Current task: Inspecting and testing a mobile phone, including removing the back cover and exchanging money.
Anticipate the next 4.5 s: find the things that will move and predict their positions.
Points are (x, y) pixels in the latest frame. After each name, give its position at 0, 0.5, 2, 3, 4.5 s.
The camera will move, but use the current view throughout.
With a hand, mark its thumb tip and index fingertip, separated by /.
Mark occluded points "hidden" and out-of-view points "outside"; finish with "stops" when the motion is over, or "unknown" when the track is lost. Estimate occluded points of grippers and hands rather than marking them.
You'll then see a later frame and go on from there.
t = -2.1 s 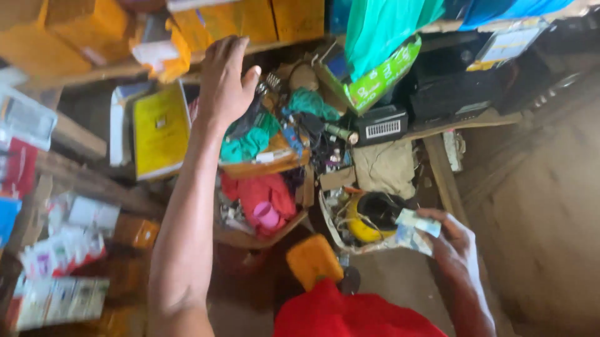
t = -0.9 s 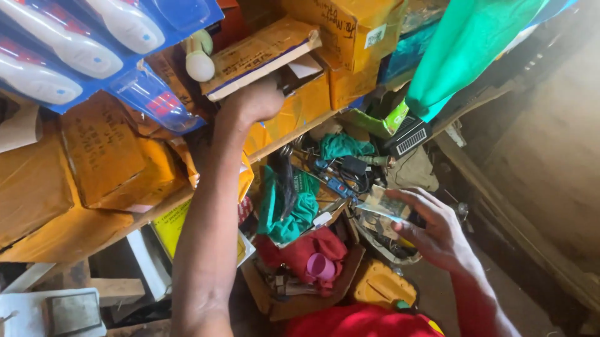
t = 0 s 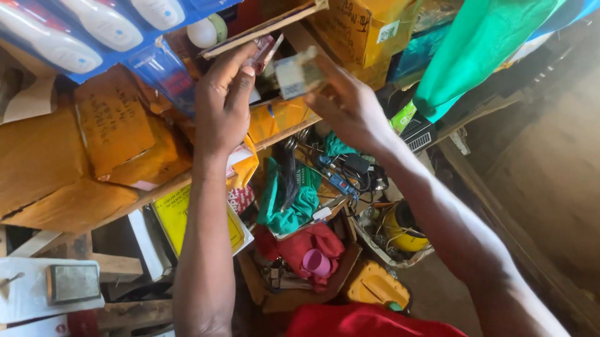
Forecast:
pink folded banknote: (265, 51) (340, 116) outside outside outside
orange taped cardboard box with flap lid: (267, 56) (290, 79) hidden hidden hidden
left hand: (248, 68)/(254, 43) (327, 139)/(341, 113) outside outside outside
right hand: (309, 99)/(315, 53) (348, 127)/(344, 97) outside outside outside

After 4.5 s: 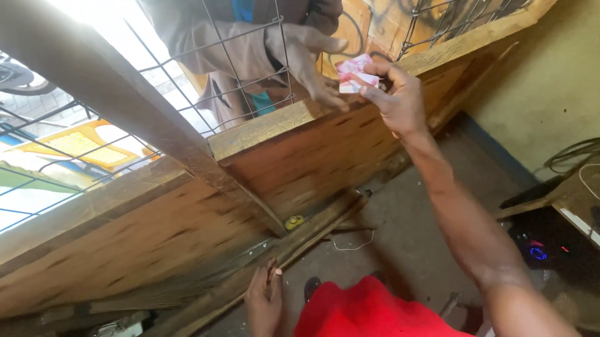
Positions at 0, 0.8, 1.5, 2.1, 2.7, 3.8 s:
pink folded banknote: (356, 74) (313, 38) hidden hidden hidden hidden
left hand: (277, 271)/(275, 260) (278, 265)/(279, 262) (324, 248)/(327, 238) (479, 253)/(483, 247) (585, 230)/(579, 230) outside
right hand: (359, 90)/(364, 69) (362, 112)/(366, 81) (483, 267)/(481, 261) outside outside outside

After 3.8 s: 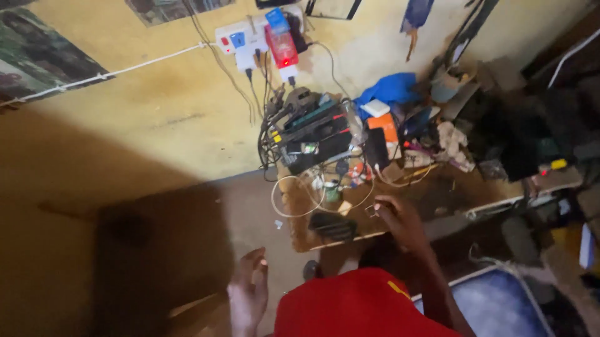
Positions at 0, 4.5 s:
left hand: (262, 263)/(263, 251) (394, 273)/(384, 266)

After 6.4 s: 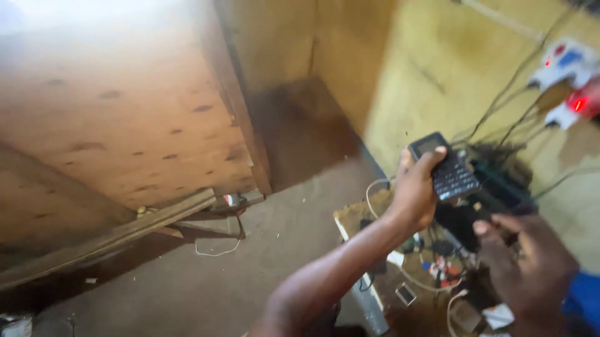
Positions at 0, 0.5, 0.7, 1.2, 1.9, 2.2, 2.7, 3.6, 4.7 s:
black keypad phone: (444, 168) (397, 155) (386, 150) (371, 132) (347, 109) (338, 100) (323, 99) (361, 103) (407, 149)
black charging cable: (481, 212) (449, 176) (442, 164) (410, 151) (383, 126) (374, 115) (352, 108) (361, 88) (441, 198)
left hand: (442, 149)/(429, 149) (394, 136)/(383, 136) (383, 133)/(372, 133) (368, 116)/(358, 117) (343, 95)/(335, 94) (335, 86)/(327, 87) (318, 86)/(311, 87) (361, 92)/(376, 98) (405, 139)/(386, 118)
right hand: (486, 225)/(495, 220) (452, 186)/(460, 184) (441, 175)/(452, 173) (412, 160)/(421, 158) (385, 129)/(390, 128) (374, 118)/(382, 119) (353, 109)/(359, 110) (360, 93)/(366, 94) (441, 206)/(447, 201)

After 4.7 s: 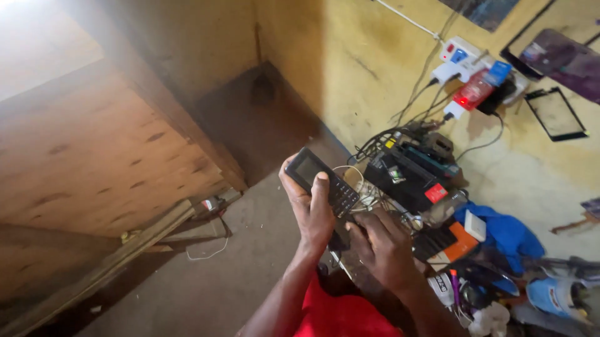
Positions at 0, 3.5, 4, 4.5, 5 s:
black keypad phone: (322, 183) hidden hidden hidden (478, 226)
left hand: (319, 177)/(304, 158) (291, 137)/(296, 141) (340, 161)/(344, 168) (376, 221)/(379, 229) (332, 244)/(338, 247)

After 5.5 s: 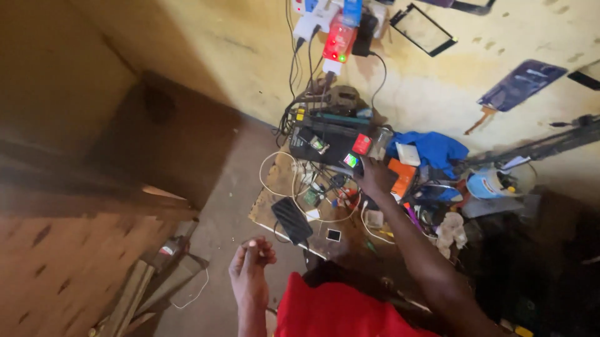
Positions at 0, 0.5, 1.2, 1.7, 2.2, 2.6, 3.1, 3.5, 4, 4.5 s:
black keypad phone: (353, 164) (351, 145) (355, 147) (355, 147) (355, 147) (355, 147) hidden hidden hidden hidden
dark phone with open back: (313, 140) (313, 140) (313, 140) (313, 140) (316, 141) (324, 156) (346, 298) outside outside outside
small green SIM card: hidden hidden hidden hidden hidden (330, 159) (353, 296) outside outside outside
left hand: (255, 240)/(264, 242) (234, 249)/(245, 248) (239, 238)/(252, 237) (246, 229)/(256, 230) (259, 251)/(268, 250) (302, 251)/(306, 255) (332, 307)/(343, 291) outside/(335, 320) outside outside
right hand: (356, 172)/(359, 153) (352, 154)/(357, 135) (338, 226)/(337, 219) (341, 195)/(341, 188) (321, 156)/(327, 144) (329, 169)/(335, 158) (349, 309)/(363, 292) outside outside outside

